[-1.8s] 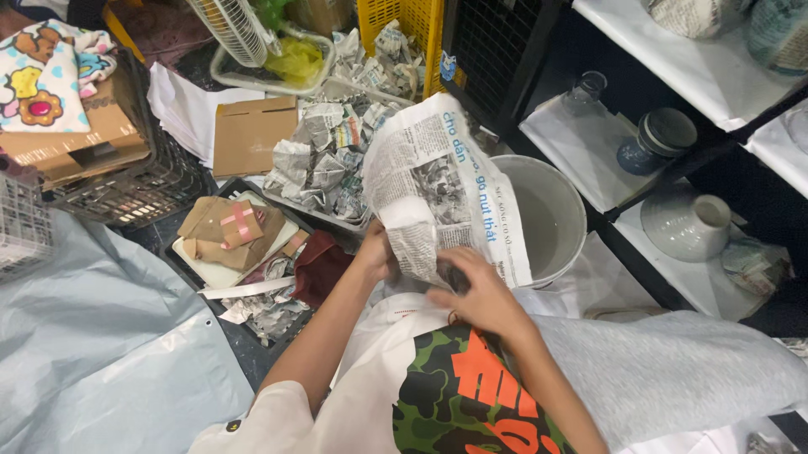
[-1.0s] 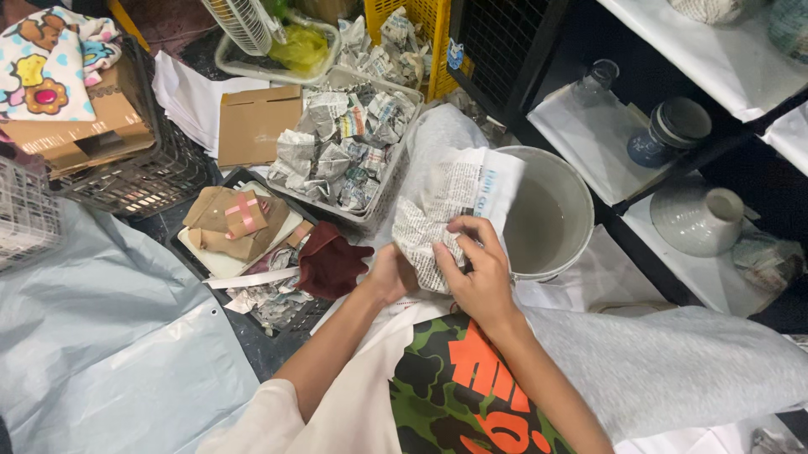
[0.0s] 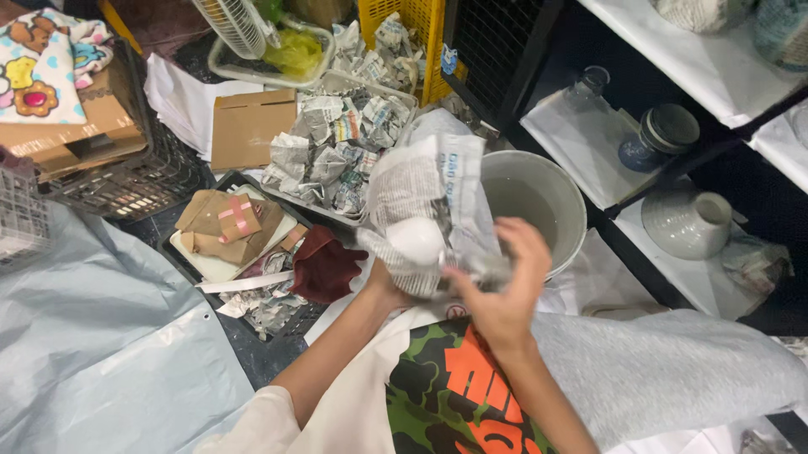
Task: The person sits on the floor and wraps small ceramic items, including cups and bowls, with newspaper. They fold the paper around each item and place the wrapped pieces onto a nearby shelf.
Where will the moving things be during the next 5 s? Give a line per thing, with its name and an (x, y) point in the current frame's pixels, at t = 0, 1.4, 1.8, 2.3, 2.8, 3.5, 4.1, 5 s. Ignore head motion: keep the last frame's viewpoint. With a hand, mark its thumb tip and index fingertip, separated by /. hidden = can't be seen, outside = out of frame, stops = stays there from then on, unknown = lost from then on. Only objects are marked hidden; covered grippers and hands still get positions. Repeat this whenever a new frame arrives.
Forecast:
newspaper sheet with blue headline: (432, 212) (484, 218) (472, 222) (473, 223) (476, 226) (472, 239) (460, 252) (472, 254)
left hand: (402, 234)/(428, 236) (478, 279)/(454, 234) (448, 239)/(459, 241) (458, 252)/(436, 229) (469, 258)/(446, 234) (468, 259)/(456, 227) (465, 251)/(459, 231) (457, 253)/(453, 245)
right hand: (449, 271)/(498, 239) (500, 252)/(514, 232) (495, 250)/(501, 234) (499, 251)/(506, 236) (495, 253)/(503, 243) (483, 261)/(499, 232) (436, 302)/(476, 239) (475, 271)/(491, 247)

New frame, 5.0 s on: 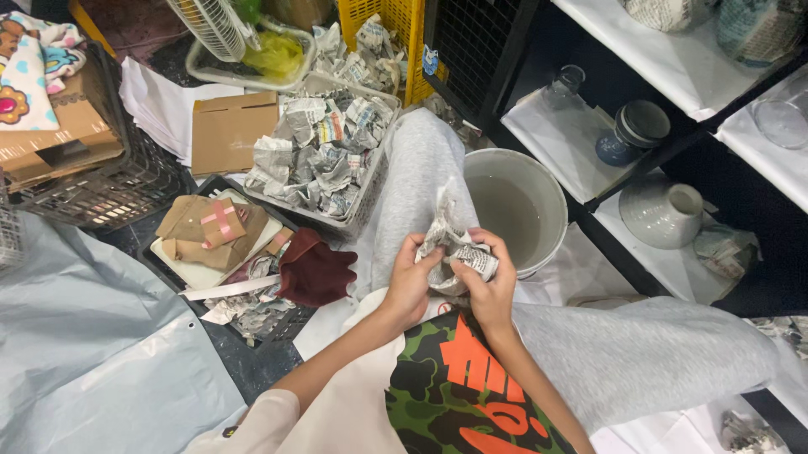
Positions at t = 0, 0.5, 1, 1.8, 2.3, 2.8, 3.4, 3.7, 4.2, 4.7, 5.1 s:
newspaper sheet with blue headline: (454, 250) (450, 266) (450, 273) (452, 280) (453, 274) (473, 283) (450, 281) (451, 277) (448, 275) (459, 267) (476, 255)
left hand: (440, 249)/(436, 241) (442, 264)/(451, 239) (453, 266)/(455, 257) (444, 281)/(456, 258) (438, 266)/(451, 245) (471, 292)/(450, 292) (455, 290)/(448, 279) (455, 278)/(451, 276) (435, 236)/(424, 262) (439, 221)/(452, 229) (455, 212)/(464, 220)
right hand: (458, 265)/(472, 242) (466, 257)/(467, 247) (467, 258)/(465, 253) (466, 277)/(454, 248) (465, 271)/(452, 251) (467, 277)/(461, 260) (458, 260)/(441, 256) (463, 248)/(445, 253) (474, 239)/(456, 250) (486, 235)/(471, 245) (520, 227)/(499, 224)

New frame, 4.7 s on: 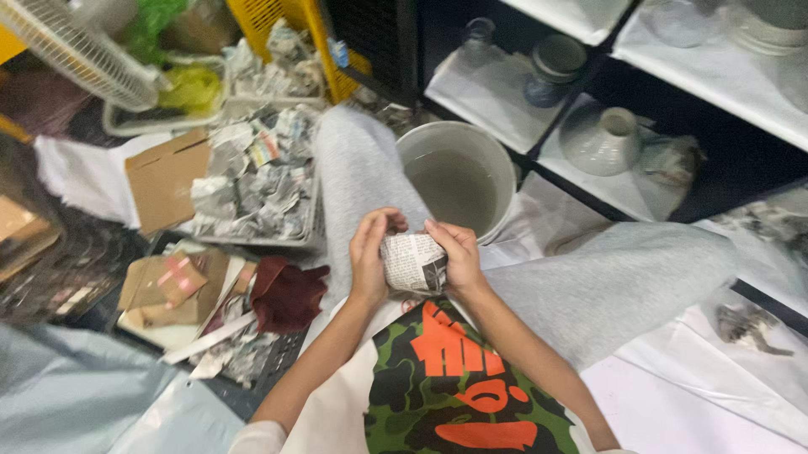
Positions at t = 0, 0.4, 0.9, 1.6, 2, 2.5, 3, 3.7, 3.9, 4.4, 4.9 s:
newspaper sheet with blue headline: (414, 262) (429, 244) (467, 190) (519, 112) (548, 5) (562, 14) outside outside outside outside outside
left hand: (380, 224)/(395, 228) (396, 209)/(407, 214) (431, 154)/(450, 151) (539, 148)/(488, 70) (570, 21)/outside (554, 54)/outside (569, 2)/outside (604, 3)/outside (581, 7)/outside (584, 0)/outside (446, 42)/(451, 34)
right hand: (432, 223)/(421, 236) (461, 206)/(441, 208) (502, 172)/(471, 165) (557, 104)/(523, 94) (576, 19)/outside (594, 24)/(567, 3) outside/(545, 1) (577, 46)/outside (533, 95)/(552, 55) (522, 130)/(514, 117) (495, 141)/(488, 161)

